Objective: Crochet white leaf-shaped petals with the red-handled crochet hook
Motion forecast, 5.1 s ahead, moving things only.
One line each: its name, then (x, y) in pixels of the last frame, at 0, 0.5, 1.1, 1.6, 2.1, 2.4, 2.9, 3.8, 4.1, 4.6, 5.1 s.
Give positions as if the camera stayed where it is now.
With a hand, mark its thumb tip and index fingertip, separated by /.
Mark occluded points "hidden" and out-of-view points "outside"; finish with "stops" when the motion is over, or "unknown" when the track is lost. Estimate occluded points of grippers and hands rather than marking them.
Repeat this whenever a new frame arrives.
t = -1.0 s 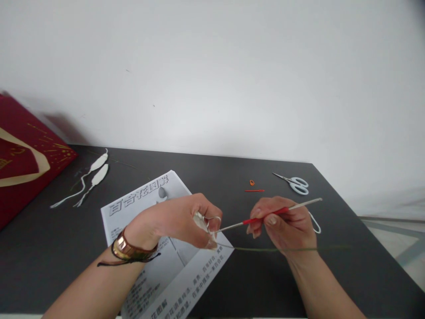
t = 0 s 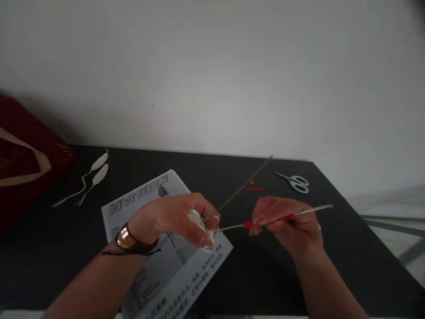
red-handled crochet hook: (272, 219) (272, 203) (259, 203) (274, 195) (261, 191) (240, 199) (258, 216) (294, 298) outside outside outside
white crocheted petal with green wire: (202, 227) (206, 206) (239, 244) (267, 229) (245, 224) (205, 259) (215, 305) outside outside outside outside
small bundle of white yarn: (192, 229) (192, 229) (192, 229) (192, 229) (177, 227) (152, 246) hidden hidden hidden hidden hidden
left hand: (212, 253)/(207, 240) (216, 220)/(230, 197) (210, 236)/(223, 223) (225, 222)/(222, 230) (216, 186)/(205, 197) (219, 214)/(205, 219) (220, 314)/(199, 243) outside/(226, 314) outside outside unknown
right hand: (271, 226)/(261, 222) (272, 201)/(267, 201) (259, 192)/(260, 198) (269, 189)/(275, 192) (259, 185)/(261, 188) (239, 183)/(241, 195) (259, 198)/(253, 208) (301, 302)/(283, 278) outside/(284, 306) outside outside

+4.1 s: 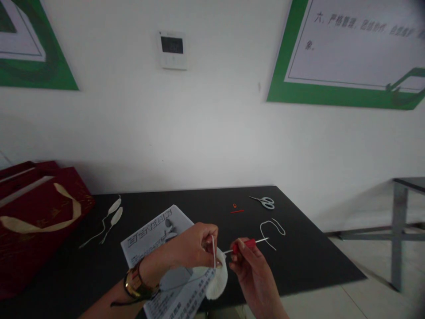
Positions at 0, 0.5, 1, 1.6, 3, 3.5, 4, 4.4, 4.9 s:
red-handled crochet hook: (244, 245) (245, 252) (254, 254) (269, 256) hidden hidden hidden (263, 248) (265, 264)
white crocheted petal with green wire: (218, 277) (216, 284) (227, 274) (235, 270) hidden hidden hidden (233, 286) (224, 289)
small bundle of white yarn: (200, 270) (200, 270) (200, 270) (200, 270) (128, 200) (137, 206) (144, 212) stops
right hand: (241, 244)/(240, 244) (219, 256)/(221, 261) (228, 250)/(231, 258) (237, 246)/(242, 253) unknown

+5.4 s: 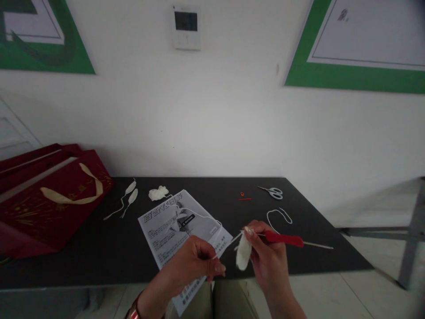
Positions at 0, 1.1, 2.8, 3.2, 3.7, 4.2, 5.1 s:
red-handled crochet hook: (283, 239) (256, 239) (238, 179) (238, 186) (240, 185) (242, 186) (246, 187)
white crocheted petal with green wire: (244, 251) (224, 266) (231, 198) (234, 209) (238, 206) (223, 203) (232, 200)
left hand: (227, 263)/(219, 276) (237, 256)/(227, 257) unknown
right hand: (245, 232)/(248, 239) (241, 235)/(244, 242) (229, 185)/(233, 186) (230, 194)/(234, 195) (232, 192)/(237, 193) unknown

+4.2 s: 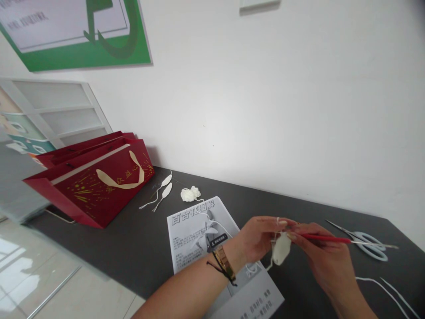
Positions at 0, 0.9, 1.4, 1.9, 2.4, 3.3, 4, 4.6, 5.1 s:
red-handled crochet hook: (323, 229) (327, 231) (327, 230) (329, 232) (325, 232) (318, 232) (330, 233) (332, 233) (325, 233)
white crocheted petal with green wire: (282, 248) (295, 244) (301, 246) (289, 245) (287, 242) (278, 244) (287, 241) (291, 241) (282, 241)
left hand: (285, 221)/(294, 226) (305, 248)/(292, 213) (311, 273)/(297, 214) (307, 258)/(298, 220) (300, 237)/(294, 218) (292, 234)/(290, 219) (296, 238)/(290, 219) (287, 256)/(292, 219) (295, 238)/(292, 218)

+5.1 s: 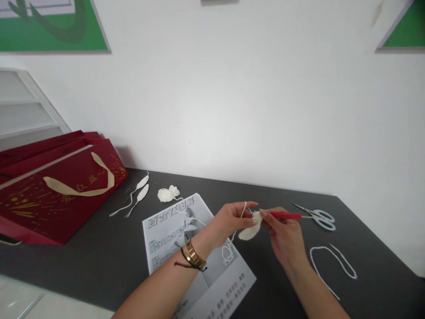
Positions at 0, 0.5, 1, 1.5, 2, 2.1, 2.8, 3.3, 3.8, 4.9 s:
red-handled crochet hook: (286, 215) (282, 214) (280, 215) (277, 213) (274, 214) (273, 214) (272, 216) (281, 214) (300, 213) (292, 228)
white crocheted petal with green wire: (251, 228) (251, 234) (249, 235) (251, 243) (246, 240) (245, 240) (245, 240) (270, 240) (286, 226) (246, 215)
left hand: (260, 223)/(260, 205) (261, 227)/(262, 208) (258, 226)/(261, 206) (266, 231)/(266, 217) (260, 228)/(261, 212) (259, 228)/(261, 212) (256, 229)/(258, 208) (250, 214)/(243, 227) (251, 214)/(243, 227) (258, 212)/(243, 187)
right hand: (263, 212)/(268, 214) (274, 206)/(267, 214) (269, 210)/(269, 213) (266, 210)/(267, 216) (264, 211)/(265, 217) (263, 211)/(264, 217) (253, 221)/(257, 220) (273, 217)/(276, 218) (290, 210)/(290, 209) (265, 216)/(270, 216)

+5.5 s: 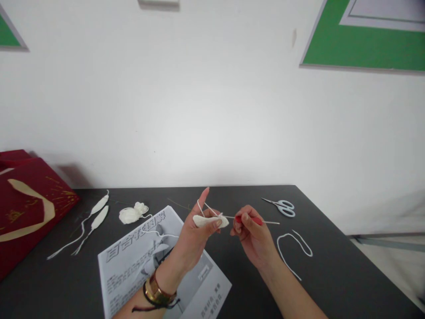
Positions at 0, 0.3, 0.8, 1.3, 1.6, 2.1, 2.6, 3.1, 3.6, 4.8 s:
red-handled crochet hook: (249, 220) (247, 219) (246, 214) (255, 213) (260, 214) (253, 212) (256, 215) (257, 216) (253, 217) (247, 211)
white crocheted petal with green wire: (211, 221) (210, 221) (210, 221) (212, 223) (214, 227) (213, 222) (213, 226) (216, 235) (216, 239) (209, 226)
left hand: (221, 220)/(208, 190) (221, 219)/(208, 190) (221, 220)/(206, 189) (223, 221)/(206, 188) (222, 222)/(211, 190) (225, 224)/(212, 190) (226, 228)/(211, 190) (226, 241)/(224, 198) (229, 251)/(228, 205) (223, 230)/(215, 191)
right hand: (242, 212)/(242, 218) (237, 213)/(240, 218) (242, 207)/(239, 216) (249, 203)/(251, 218) (250, 203)/(257, 220) (248, 203)/(246, 213) (251, 202)/(250, 216) (248, 203)/(251, 222) (246, 203)/(249, 223) (246, 204)/(242, 209)

